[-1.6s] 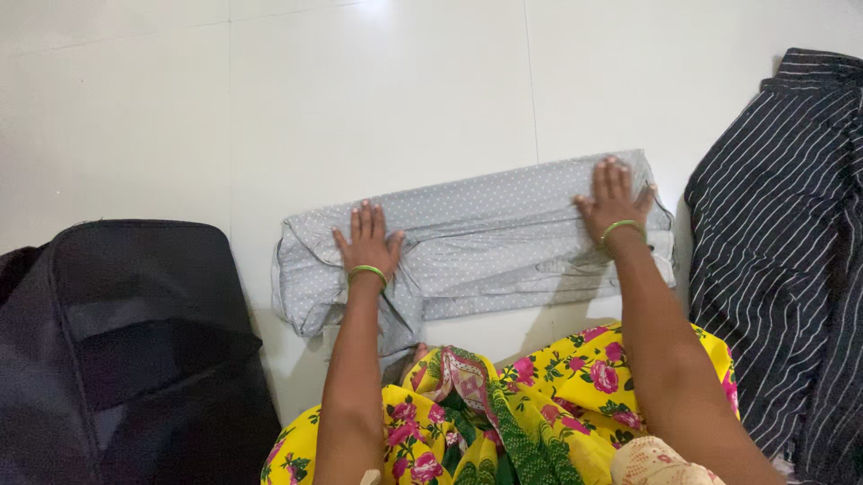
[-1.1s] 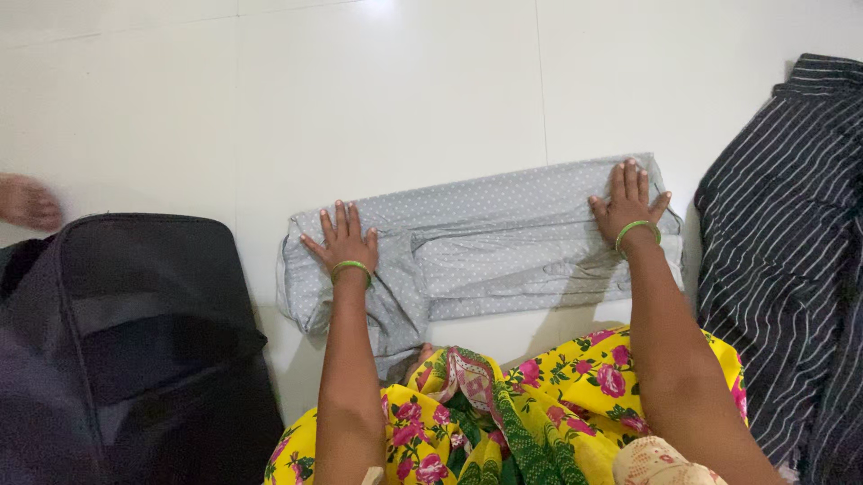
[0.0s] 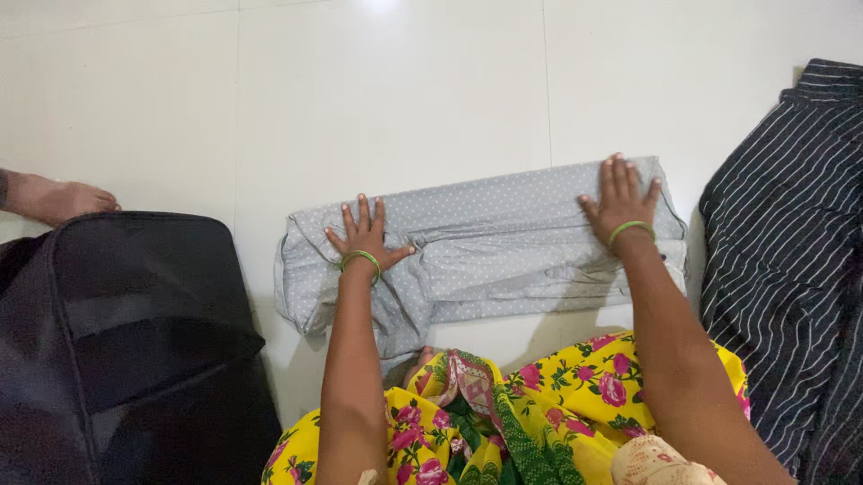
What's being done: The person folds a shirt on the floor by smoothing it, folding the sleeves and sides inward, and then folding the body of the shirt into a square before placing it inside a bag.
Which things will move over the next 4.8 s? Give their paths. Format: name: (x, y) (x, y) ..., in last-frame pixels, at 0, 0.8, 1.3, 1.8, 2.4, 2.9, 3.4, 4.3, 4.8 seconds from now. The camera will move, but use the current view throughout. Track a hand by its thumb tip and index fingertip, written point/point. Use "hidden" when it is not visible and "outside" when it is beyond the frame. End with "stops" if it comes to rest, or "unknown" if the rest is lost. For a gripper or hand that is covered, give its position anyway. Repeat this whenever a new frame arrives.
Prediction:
light grey dotted shirt: (481, 251) (481, 251) (481, 251) (481, 251) (481, 251) (481, 251) (461, 258) (457, 269) (471, 288)
left hand: (414, 254)/(377, 199) (404, 253)/(359, 202) (477, 224)/(459, 189) (362, 230)/(339, 202) (384, 226)/(350, 206) (335, 240)/(306, 234) (364, 317)/(338, 295) (339, 326)/(331, 312) (415, 318)/(401, 305)
right hand: (582, 195)/(607, 158) (597, 194)/(625, 160) (474, 219)/(478, 184) (597, 200)/(617, 167) (533, 220)/(550, 183) (573, 222)/(603, 200) (492, 295)/(495, 255) (510, 313)/(511, 269) (455, 347)/(469, 289)

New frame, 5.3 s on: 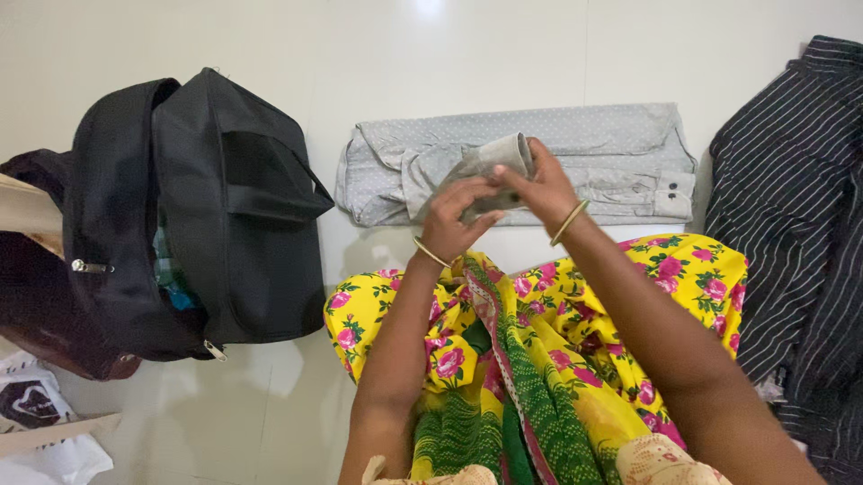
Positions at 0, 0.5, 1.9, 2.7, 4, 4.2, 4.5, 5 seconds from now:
light grey dotted shirt: (512, 164) (509, 153) (527, 158) (530, 159) stops
left hand: (487, 203)/(483, 186) (402, 128)/(414, 129) (415, 138)/(407, 121) (445, 153)/(440, 128) (437, 144)/(425, 119) (432, 147)/(419, 121) (425, 149)/(405, 123) (491, 175)/(462, 155)
right hand: (499, 167)/(503, 151) (493, 140)/(492, 128) (689, 115)/(711, 97) (597, 137)/(616, 110) (581, 141)/(596, 110) (613, 135)/(631, 106) (606, 149)/(620, 118) (603, 151)/(617, 120)

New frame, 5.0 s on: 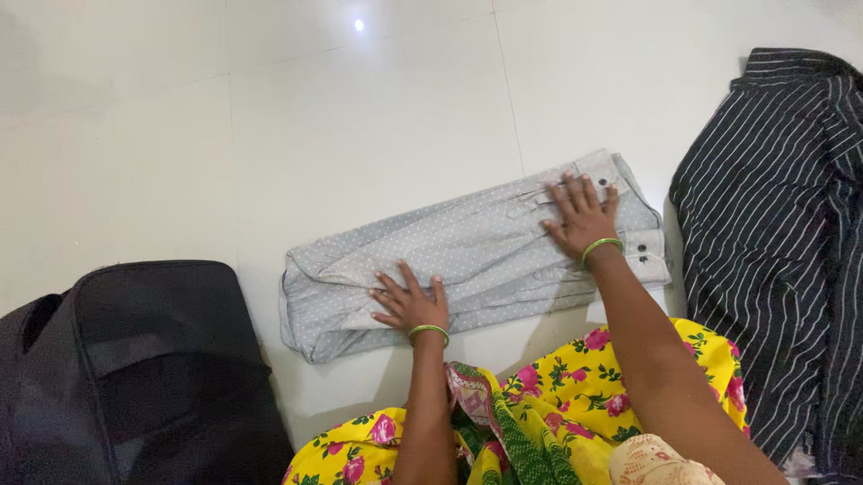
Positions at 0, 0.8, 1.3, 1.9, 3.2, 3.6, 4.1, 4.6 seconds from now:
light grey dotted shirt: (472, 260) (472, 226) (437, 219) (390, 231) (387, 231) (389, 247) (397, 260) (407, 275)
left hand: (434, 277)/(397, 262) (432, 228)/(402, 200) (452, 236)/(423, 211) (406, 287)/(362, 262) (429, 338)/(405, 322) (442, 351)/(407, 328) (451, 372)/(452, 356) (425, 380)/(424, 365)
right hand: (545, 221)/(550, 184) (562, 209)/(587, 179) (526, 266)/(556, 232) (493, 329)/(495, 292) (497, 313)/(507, 288) (500, 325)/(514, 285) (512, 342)/(523, 315) (513, 342)/(520, 314)

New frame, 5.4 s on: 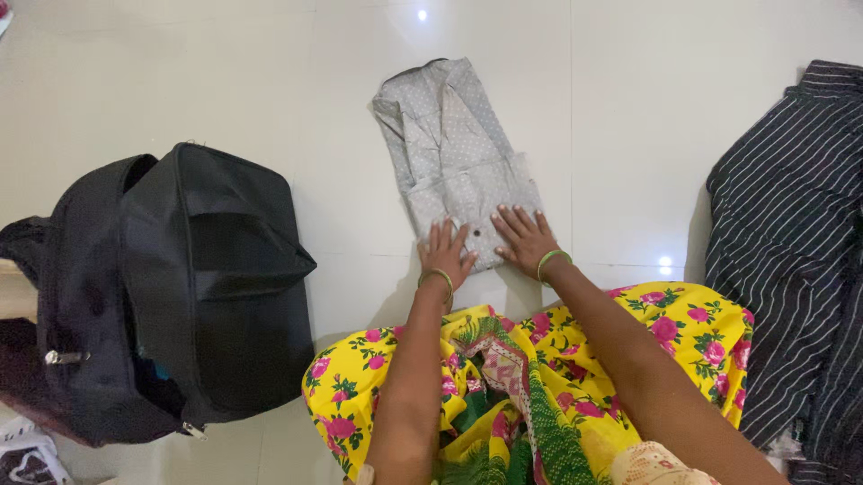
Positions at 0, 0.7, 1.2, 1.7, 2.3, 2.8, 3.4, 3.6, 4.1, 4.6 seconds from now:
left hand: (470, 256)/(459, 225) (450, 247)/(429, 222) (438, 249)/(415, 226) (433, 237)/(406, 219) (425, 218)/(402, 208) (416, 210)/(412, 207) (477, 215)/(473, 190) (466, 201)/(458, 173) (446, 194)/(446, 185) (466, 201)/(460, 188)
right hand: (498, 250)/(495, 214) (511, 235)/(520, 202) (512, 229)/(527, 198) (514, 207)/(528, 180) (515, 183)/(528, 166) (517, 183)/(520, 168) (490, 202)/(487, 173) (490, 205)/(488, 176) (476, 208)/(467, 190) (497, 195)/(495, 167)

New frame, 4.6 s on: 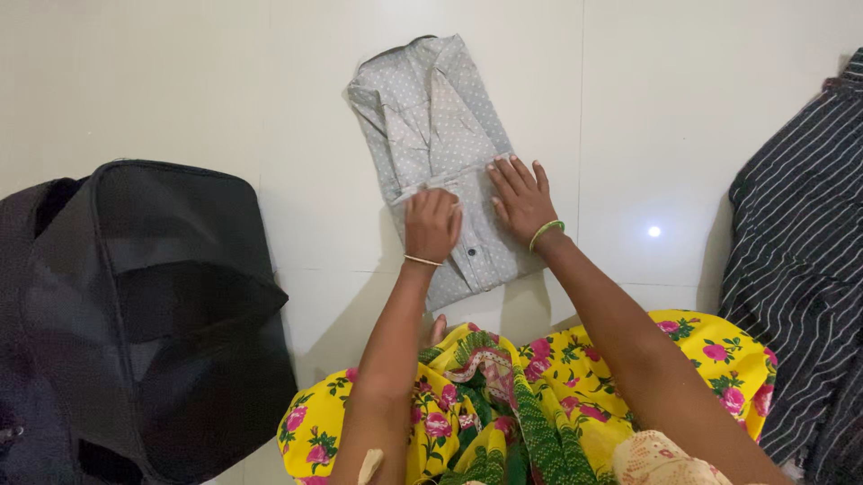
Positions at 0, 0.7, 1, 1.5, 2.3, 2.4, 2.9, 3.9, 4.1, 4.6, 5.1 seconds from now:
light grey dotted shirt: (444, 168) (442, 176) (442, 176) (449, 191) (465, 208) (462, 205) (455, 204) (460, 201) (462, 205) stops
left hand: (459, 209)/(452, 194) (418, 300)/(430, 256) (421, 312)/(430, 266) (427, 276)/(425, 273) (412, 220)/(395, 193) (408, 222)/(398, 196) (402, 237)/(389, 209) (389, 171)/(378, 147) (397, 158)/(394, 151) (382, 151)/(374, 161) (437, 190)/(414, 157)
right hand: (493, 200)/(492, 166) (521, 282)/(503, 237) (526, 265)/(503, 238) (531, 277)/(521, 262) (520, 213)/(526, 175) (519, 209)/(522, 172) (513, 204)/(517, 172) (529, 153)/(545, 122) (513, 137)/(520, 121) (517, 128)/(522, 125) (485, 174)/(498, 138)

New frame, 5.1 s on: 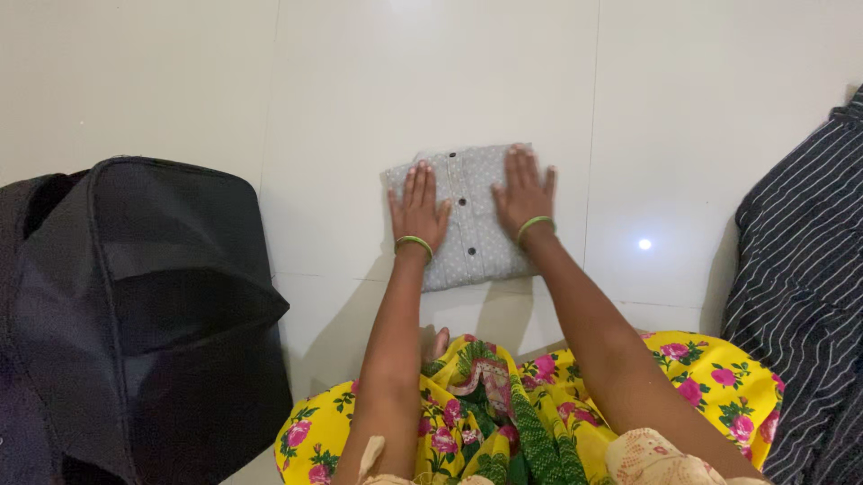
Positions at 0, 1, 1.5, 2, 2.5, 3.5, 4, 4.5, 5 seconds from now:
light grey dotted shirt: (469, 217) (469, 217) (469, 217) (470, 228) (453, 225) (511, 264) (505, 259) stops
left hand: (449, 202)/(427, 168) (430, 247)/(403, 222) (409, 259)/(382, 250) (446, 267)/(439, 264) (411, 289)/(413, 288) (448, 285)/(430, 273) (476, 267)/(469, 259) (500, 251)/(487, 249) (498, 245)/(490, 242)
right hand: (497, 188)/(511, 153) (491, 233)/(504, 201) (510, 251)/(526, 218) (476, 303)/(457, 253) (480, 239)/(476, 218) (564, 310)/(589, 292) (516, 270)/(531, 253) (514, 250)/(511, 243) (509, 250)/(508, 243)

